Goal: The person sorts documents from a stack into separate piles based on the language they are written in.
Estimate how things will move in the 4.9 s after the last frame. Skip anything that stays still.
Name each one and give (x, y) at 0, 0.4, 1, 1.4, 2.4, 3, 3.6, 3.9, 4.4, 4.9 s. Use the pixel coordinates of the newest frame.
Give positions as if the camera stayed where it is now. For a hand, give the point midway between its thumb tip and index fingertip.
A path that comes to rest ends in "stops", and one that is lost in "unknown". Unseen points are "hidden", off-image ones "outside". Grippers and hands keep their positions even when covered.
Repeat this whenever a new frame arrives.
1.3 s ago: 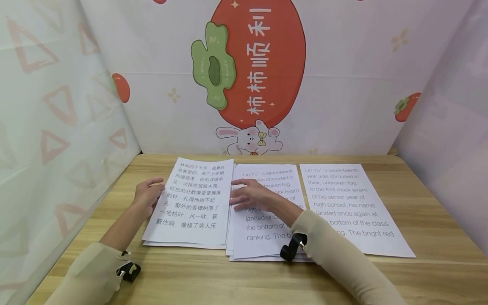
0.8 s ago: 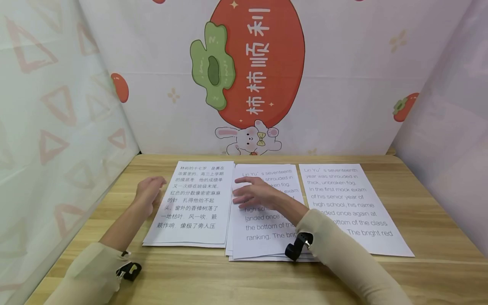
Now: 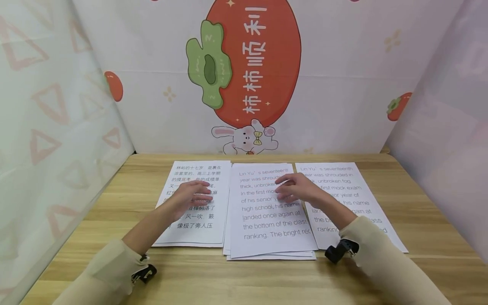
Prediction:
left hand: (207, 188) (217, 187) (224, 189) (224, 189) (222, 187) (223, 186) (224, 185) (225, 187) (228, 186) (231, 188)
right hand: (277, 189) (292, 188) (302, 187) (303, 187) (304, 188) (304, 188) (304, 188) (303, 189) (303, 190) (298, 193)

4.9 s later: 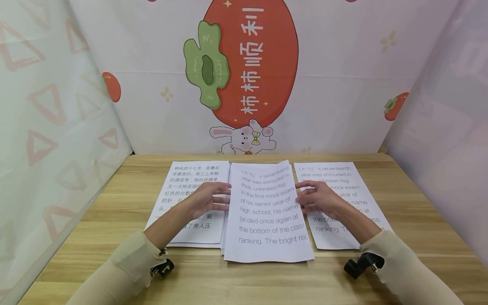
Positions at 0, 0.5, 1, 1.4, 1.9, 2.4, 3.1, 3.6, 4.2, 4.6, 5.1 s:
white sheet with English text: (265, 208) (271, 205) (282, 202) (292, 199) (306, 194) (316, 194) (331, 197) (339, 200) (346, 202) stops
left hand: (229, 188) (232, 186) (245, 184) (255, 180) (268, 175) (280, 175) (297, 177) (306, 179) (319, 189) (318, 192) (316, 195)
right hand: (296, 193) (300, 190) (311, 184) (321, 180) (336, 178) (345, 179) (357, 179) (367, 178) (380, 180) (382, 183) (383, 188)

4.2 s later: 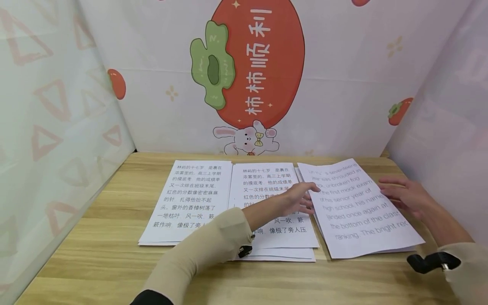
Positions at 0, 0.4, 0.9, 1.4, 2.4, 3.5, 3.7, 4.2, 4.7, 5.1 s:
left hand: (322, 192) (322, 194) (319, 197) (318, 197) (259, 181) (229, 183) stops
right hand: (383, 184) (385, 187) (386, 192) (385, 193) (325, 188) (309, 189) stops

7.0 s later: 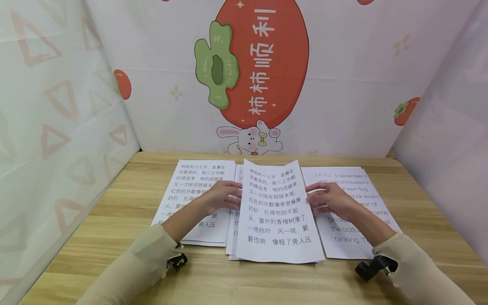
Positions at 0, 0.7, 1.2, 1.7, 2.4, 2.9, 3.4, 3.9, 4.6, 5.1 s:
white sheet with Chinese text: (275, 209) (274, 210) (271, 205) (265, 199) (250, 190) (240, 188) (228, 187) (214, 187) (198, 196) (197, 198)
left hand: (242, 191) (242, 198) (236, 194) (229, 187) (213, 178) (203, 176) (193, 174) (178, 174) (165, 177) (166, 175)
right hand: (307, 196) (307, 198) (306, 195) (302, 190) (287, 182) (277, 180) (264, 178) (249, 181) (235, 186) (243, 185)

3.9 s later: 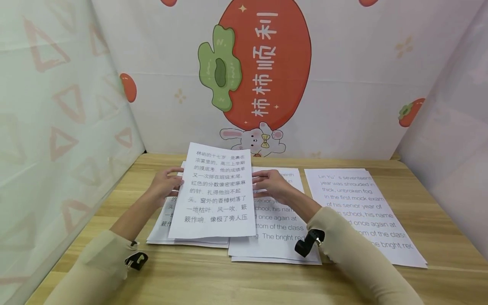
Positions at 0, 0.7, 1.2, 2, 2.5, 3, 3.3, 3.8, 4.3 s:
white sheet with Chinese text: (217, 188) (201, 197) stops
left hand: (182, 175) (169, 179) (170, 177) (214, 186) (227, 188) (232, 186) stops
right hand: (252, 182) (238, 187) (245, 186) (294, 190) (313, 195) stops

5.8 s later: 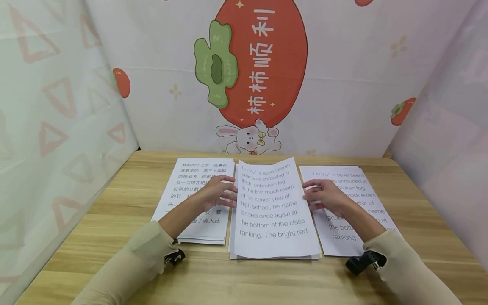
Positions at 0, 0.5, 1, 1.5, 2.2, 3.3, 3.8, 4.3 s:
white sheet with English text: (272, 206) (272, 202) (277, 195) (290, 191) (311, 190) (345, 200) (348, 203) (346, 205)
left hand: (235, 184) (237, 185) (245, 187) (257, 184) (278, 181) (311, 192) (316, 199) (315, 200)
right hand: (304, 192) (305, 188) (313, 183) (325, 179) (344, 179) (372, 184) (383, 187) (386, 188)

